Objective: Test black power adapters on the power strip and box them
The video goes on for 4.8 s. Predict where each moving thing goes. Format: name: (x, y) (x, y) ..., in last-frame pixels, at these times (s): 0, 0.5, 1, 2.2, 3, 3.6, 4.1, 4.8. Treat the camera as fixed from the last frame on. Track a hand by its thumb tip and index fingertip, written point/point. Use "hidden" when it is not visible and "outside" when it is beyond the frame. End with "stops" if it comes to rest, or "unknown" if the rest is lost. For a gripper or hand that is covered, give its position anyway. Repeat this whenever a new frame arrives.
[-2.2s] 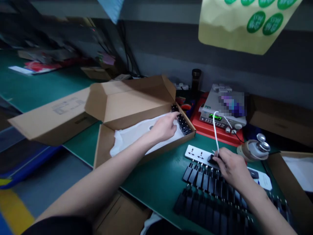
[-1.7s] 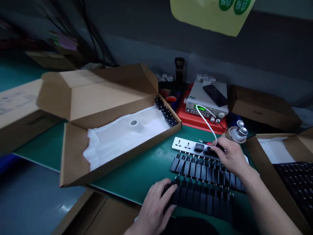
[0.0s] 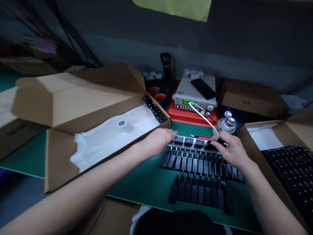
white test cable: (204, 117) (185, 128) (187, 124) (189, 125) (188, 123) (220, 115) (223, 117) (215, 120)
pair of black power adapters: (194, 142) (194, 142) (203, 146) (145, 105) (147, 105) hidden hidden hidden
pair of black power adapters: (177, 192) (177, 192) (177, 192) hidden hidden (176, 189) (170, 187) (197, 144)
left hand: (163, 140)/(175, 135) (188, 146)/(191, 141) (197, 152)/(202, 145) (145, 114)/(146, 108) (148, 98)/(150, 103) (179, 202)/(181, 185) (164, 195)/(173, 182) (192, 143)/(199, 143)
right hand: (213, 141)/(212, 143) (216, 141)/(209, 142) (214, 141)/(213, 140) (214, 145)/(213, 139) (213, 144)/(212, 139) (223, 137)/(223, 136) (223, 143)/(226, 145) (221, 144)/(225, 147)

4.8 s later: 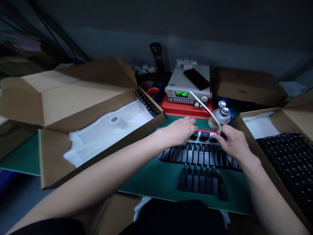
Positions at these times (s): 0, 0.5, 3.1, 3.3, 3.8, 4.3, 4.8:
white test cable: (208, 110) (207, 110) (164, 93) (161, 93) (158, 92) (170, 85) (164, 85)
pair of black power adapters: (220, 187) (220, 187) (220, 187) (223, 189) (221, 146) (206, 135) (208, 136)
left hand: (186, 135)/(193, 134) (187, 138)/(197, 126) (163, 128)/(166, 125) (161, 126)/(163, 128) (161, 125)/(162, 127) (170, 130)/(174, 128) (165, 134)/(168, 121)
right hand: (214, 134)/(219, 137) (215, 134)/(218, 137) (211, 193)/(218, 179) (221, 196)/(221, 183) (224, 153)/(222, 144) (207, 140)/(204, 135) (212, 141)/(206, 131)

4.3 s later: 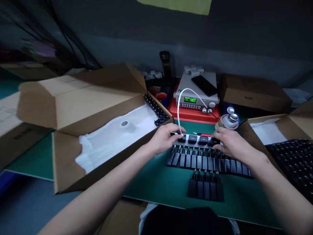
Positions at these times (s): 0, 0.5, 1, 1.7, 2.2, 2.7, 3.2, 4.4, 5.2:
white test cable: (182, 92) (177, 92) (173, 97) (180, 110) (181, 110) (190, 115) (180, 118) (179, 118) (183, 113)
pair of black power adapters: (178, 138) (176, 136) (177, 140) (144, 115) (154, 117) stops
pair of black power adapters: (173, 159) (173, 159) (173, 159) (173, 159) (173, 159) (174, 157) (166, 143) (177, 137) (173, 136)
left hand: (181, 135)/(185, 133) (176, 138)/(179, 126) (175, 146)/(179, 136) (152, 123)/(153, 107) (150, 123)/(155, 117) (174, 164)/(174, 149) (164, 150)/(170, 143) (191, 143)/(196, 137) (202, 151)/(202, 141)
right hand: (216, 145)/(213, 141) (221, 147)/(215, 137) (179, 134)/(180, 134) (194, 134)/(190, 135) (192, 133)/(191, 134) (196, 132)/(194, 133) (205, 136)/(202, 138) stops

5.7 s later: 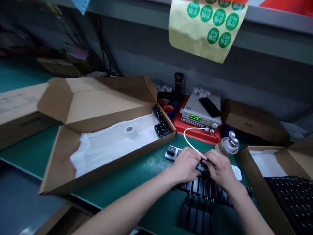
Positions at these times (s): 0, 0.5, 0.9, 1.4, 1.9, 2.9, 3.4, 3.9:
white test cable: (185, 134) (184, 135) (218, 133) (191, 137) (193, 137) (197, 143) (221, 135) (220, 135)
pair of black power adapters: (201, 166) (201, 165) (199, 163) (155, 129) (154, 122) (157, 123) stops
pair of black power adapters: (181, 181) (181, 181) (181, 181) (181, 181) (181, 181) (175, 184) (199, 159) (200, 159)
left hand: (200, 173)/(200, 164) (200, 173)/(200, 164) (202, 172)/(203, 160) (158, 139)/(162, 124) (151, 128)/(157, 120) (173, 189)/(179, 179) (199, 164)/(205, 162) (188, 157)/(196, 156)
right hand: (206, 159)/(204, 163) (206, 159)/(203, 162) (220, 158)/(218, 159) (216, 162)/(214, 158) (216, 162)/(214, 157) (232, 164)/(231, 164) (225, 165)/(228, 169) (225, 164)/(227, 167)

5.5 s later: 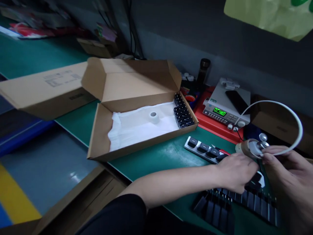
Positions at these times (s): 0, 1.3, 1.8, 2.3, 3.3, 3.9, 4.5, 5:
white test cable: (289, 109) (207, 104) (207, 104) (207, 104) (204, 111) (209, 110) (207, 114) (222, 109)
pair of black power adapters: (252, 175) (173, 102) (174, 102) (177, 101) stops
pair of black power adapters: (198, 145) (198, 145) (198, 145) (198, 145) (198, 145) (201, 146) (203, 151) (202, 142)
pair of black power adapters: (226, 221) hidden hidden (258, 216) (237, 164) (241, 167) (253, 172) (253, 172)
left hand: (245, 182)/(252, 173) (172, 107)/(171, 98) (175, 105)/(170, 94) unknown

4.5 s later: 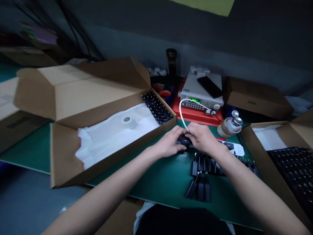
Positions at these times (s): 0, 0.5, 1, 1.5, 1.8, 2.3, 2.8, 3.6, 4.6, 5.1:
white test cable: (180, 104) (193, 96) (197, 95) (195, 95) (194, 95) (224, 95) (187, 118) (186, 116) (190, 121) (195, 119)
pair of black power adapters: (183, 140) (179, 133) (144, 107) (146, 104) (148, 102) stops
pair of black power adapters: (200, 141) (200, 141) (200, 141) (200, 141) (200, 141) (200, 141) (200, 141) (200, 141) (203, 142) (183, 133)
pair of black power adapters: (196, 191) (196, 191) (196, 191) (196, 191) (196, 191) (191, 191) (177, 140) (182, 138) (175, 136) hidden
left hand: (184, 148)/(188, 135) (181, 144)/(181, 129) (142, 113)/(144, 106) unknown
right hand: (188, 133)/(186, 136) (194, 137)/(198, 139) (193, 137)/(195, 138) (195, 136)/(196, 139) (196, 137)/(196, 139) (215, 135)/(214, 135) (213, 139)/(205, 140) (210, 137)/(209, 139) (221, 140)/(219, 141) (220, 141)/(218, 138)

